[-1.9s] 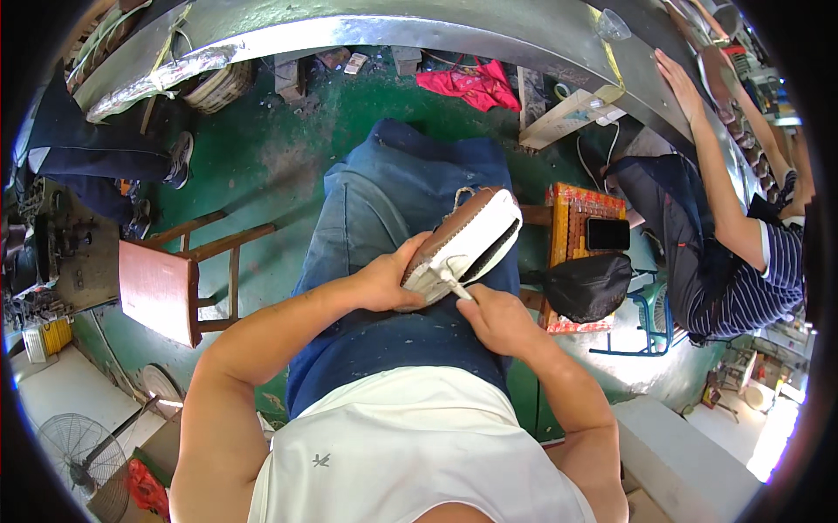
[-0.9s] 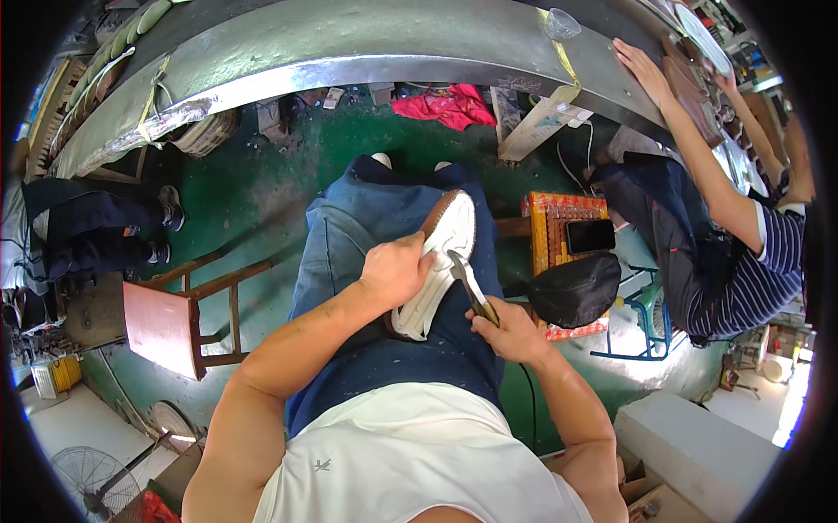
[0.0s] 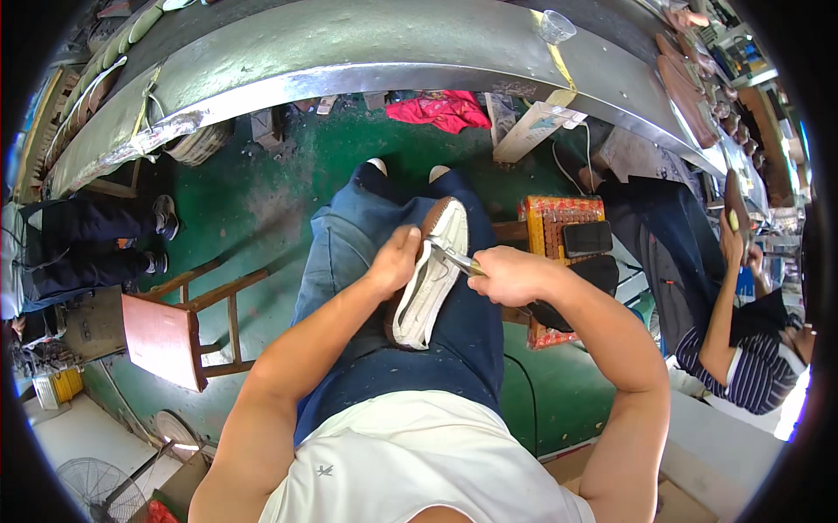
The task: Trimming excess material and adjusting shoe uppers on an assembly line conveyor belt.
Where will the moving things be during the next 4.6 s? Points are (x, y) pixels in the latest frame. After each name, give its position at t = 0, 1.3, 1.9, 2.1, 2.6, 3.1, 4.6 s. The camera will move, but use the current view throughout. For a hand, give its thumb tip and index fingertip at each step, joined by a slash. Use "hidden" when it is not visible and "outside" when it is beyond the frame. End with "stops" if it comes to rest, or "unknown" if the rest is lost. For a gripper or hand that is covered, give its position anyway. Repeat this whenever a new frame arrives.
brown leather loafer on a last: (429, 272) (430, 273) (422, 274) (423, 274) (431, 272) (435, 273) (412, 275)
lasting pliers with yellowish handles: (463, 263) (496, 260) (467, 307) (454, 309) (455, 337) (475, 326) (474, 318)
left hand: (415, 233)/(422, 243) (449, 244)/(439, 239) (446, 248)/(436, 240) (448, 249)/(439, 240) (441, 277)/(421, 234) (420, 314)/(403, 261) (384, 239)/(417, 242)
right hand: (474, 289)/(487, 289) (491, 271)/(486, 281) (476, 316)/(485, 321) (466, 325)/(475, 311) (470, 344)/(481, 339) (484, 340)/(493, 353) (443, 281)/(437, 258)

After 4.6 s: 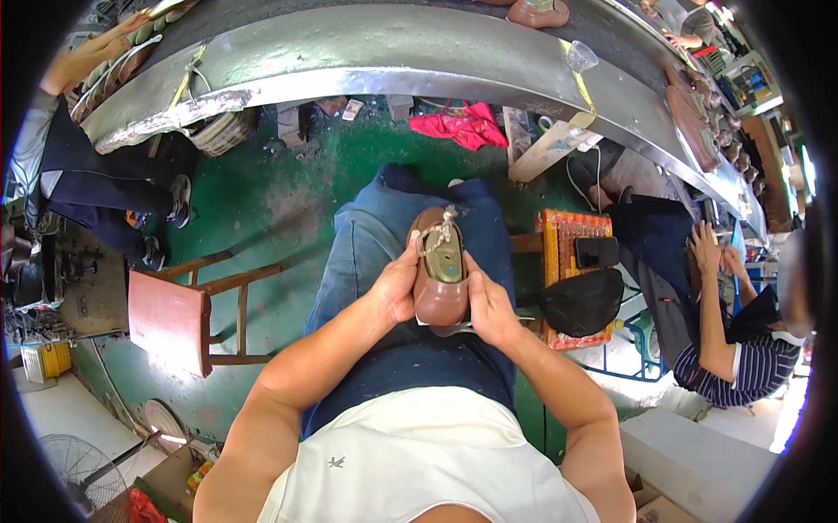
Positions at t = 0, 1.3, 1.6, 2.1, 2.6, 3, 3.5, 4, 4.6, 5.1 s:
brown leather loafer on a last: (440, 268) (443, 225) (442, 222) (446, 224) (463, 205) (603, 89) (603, 28) (588, 26) stops
lasting pliers with yellowish handles: (482, 326) (451, 324) (451, 324) (451, 324) (451, 324) (451, 324) (451, 324) (451, 324) (435, 312) (484, 259)
left hand: (415, 233)/(444, 239) (416, 200)/(452, 207) (415, 201)/(448, 206) (396, 211)/(438, 206) (428, 214)/(437, 189) (402, 218)/(392, 185) (390, 184)/(371, 155) (379, 163)/(361, 151) (326, 214)/(324, 222) (307, 229)/(303, 233)
right hand: (473, 272)/(464, 254) (466, 316)/(465, 306) (465, 317)/(461, 310) (450, 323)/(480, 266) (444, 316)/(468, 244) (630, 110)/(591, 97) (598, 18)/(600, 30) (595, 58)/(601, 60) (482, 334)/(478, 308) (494, 292)/(503, 283)

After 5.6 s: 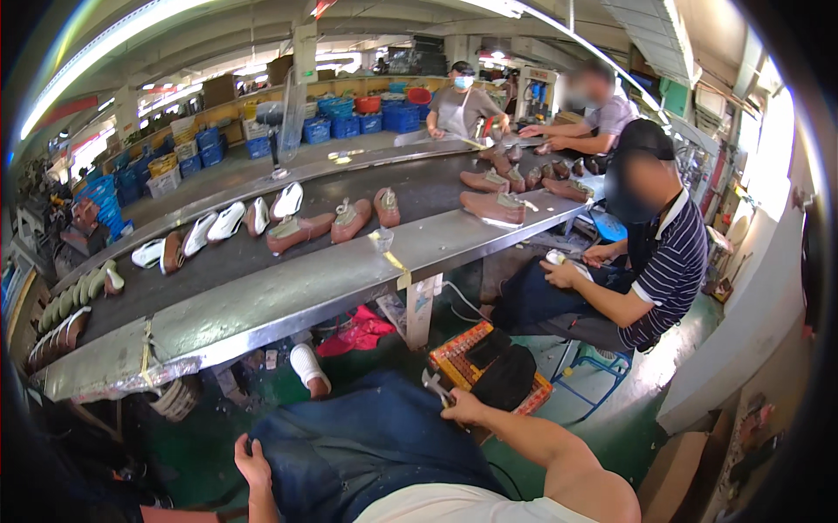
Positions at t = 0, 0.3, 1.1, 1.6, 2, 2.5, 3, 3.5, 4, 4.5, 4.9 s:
lasting pliers with yellowish handles: (441, 390) (458, 396) (402, 318) (358, 274) (358, 272) (356, 273) (351, 275) (355, 274) (334, 277) stops
left hand: (256, 443)/(247, 436) (247, 461)/(238, 452) (313, 508)/(293, 500) (311, 502)/(299, 503) (317, 498)/(311, 495) (318, 498)/(312, 496) (311, 504)/(306, 502) (311, 505)/(306, 503) (297, 515)/(295, 513) (305, 503)/(303, 506) (307, 509)/(303, 508)
right hand: (442, 416)/(448, 404) (469, 426)/(467, 410) (404, 323)/(396, 304) (351, 274)/(354, 260) stops

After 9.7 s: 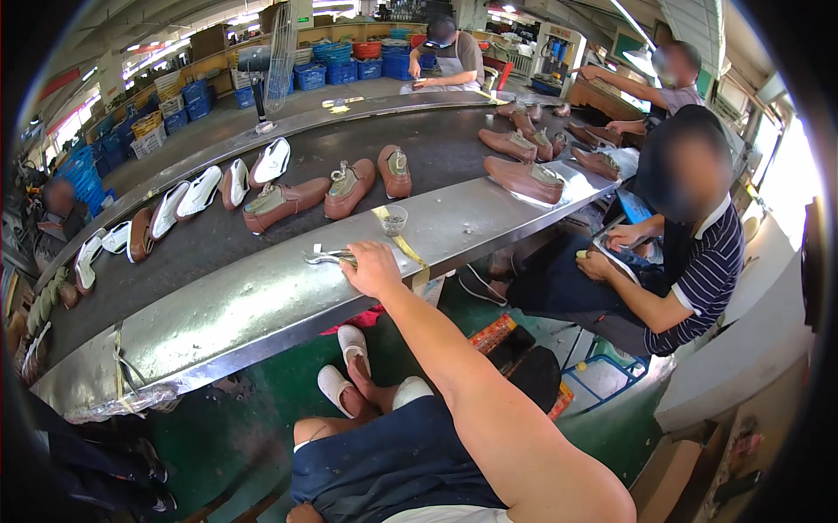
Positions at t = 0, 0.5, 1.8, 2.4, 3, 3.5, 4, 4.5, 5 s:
brown leather loafer on a last: (285, 204) (285, 204) (285, 204) (285, 204) (285, 204) (285, 197) (275, 202) stops
left hand: (316, 519)/(314, 518) (316, 519)/(314, 517) (318, 513)/(314, 509) (319, 516)/(313, 510) (255, 302)/(242, 283) (266, 200)/(254, 214) (272, 205)/(271, 213) (260, 198)/(265, 201) (257, 222)/(265, 212)

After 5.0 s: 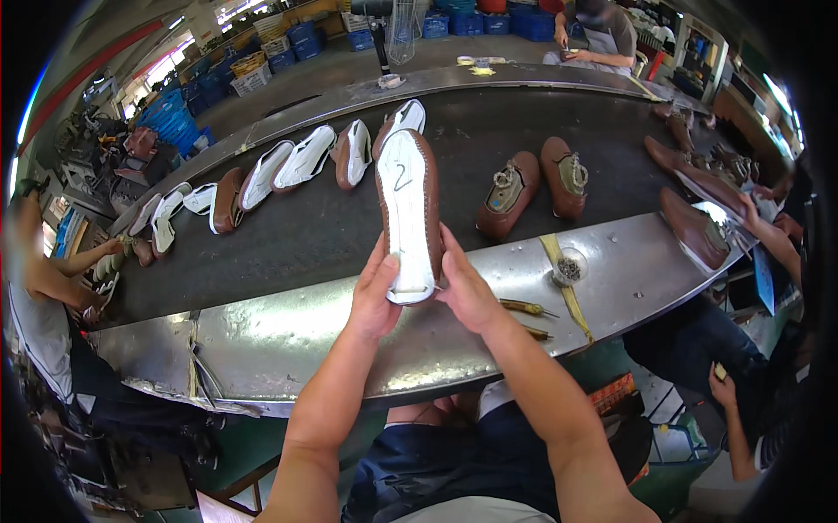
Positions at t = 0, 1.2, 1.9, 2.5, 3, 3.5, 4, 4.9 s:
brown leather loafer on a last: (409, 216) (402, 224) (402, 223) (414, 181) (443, 189) (425, 207) stops
brown leather loafer on a last: (508, 194) (508, 194) (508, 194) (508, 194) (508, 194) (487, 183) (504, 171) (498, 168)
left hand: (392, 255)/(399, 224) (418, 267)/(392, 233) (393, 250)/(401, 226) (398, 202)/(383, 178) (462, 219)/(450, 190) (474, 183)/(470, 184) (453, 175)/(481, 178) (434, 178)/(456, 178)
right hand: (448, 252)/(434, 229) (431, 265)/(431, 234) (433, 253)/(428, 232) (610, 252)/(631, 240) (602, 254)/(626, 242) (599, 255)/(622, 243) stops

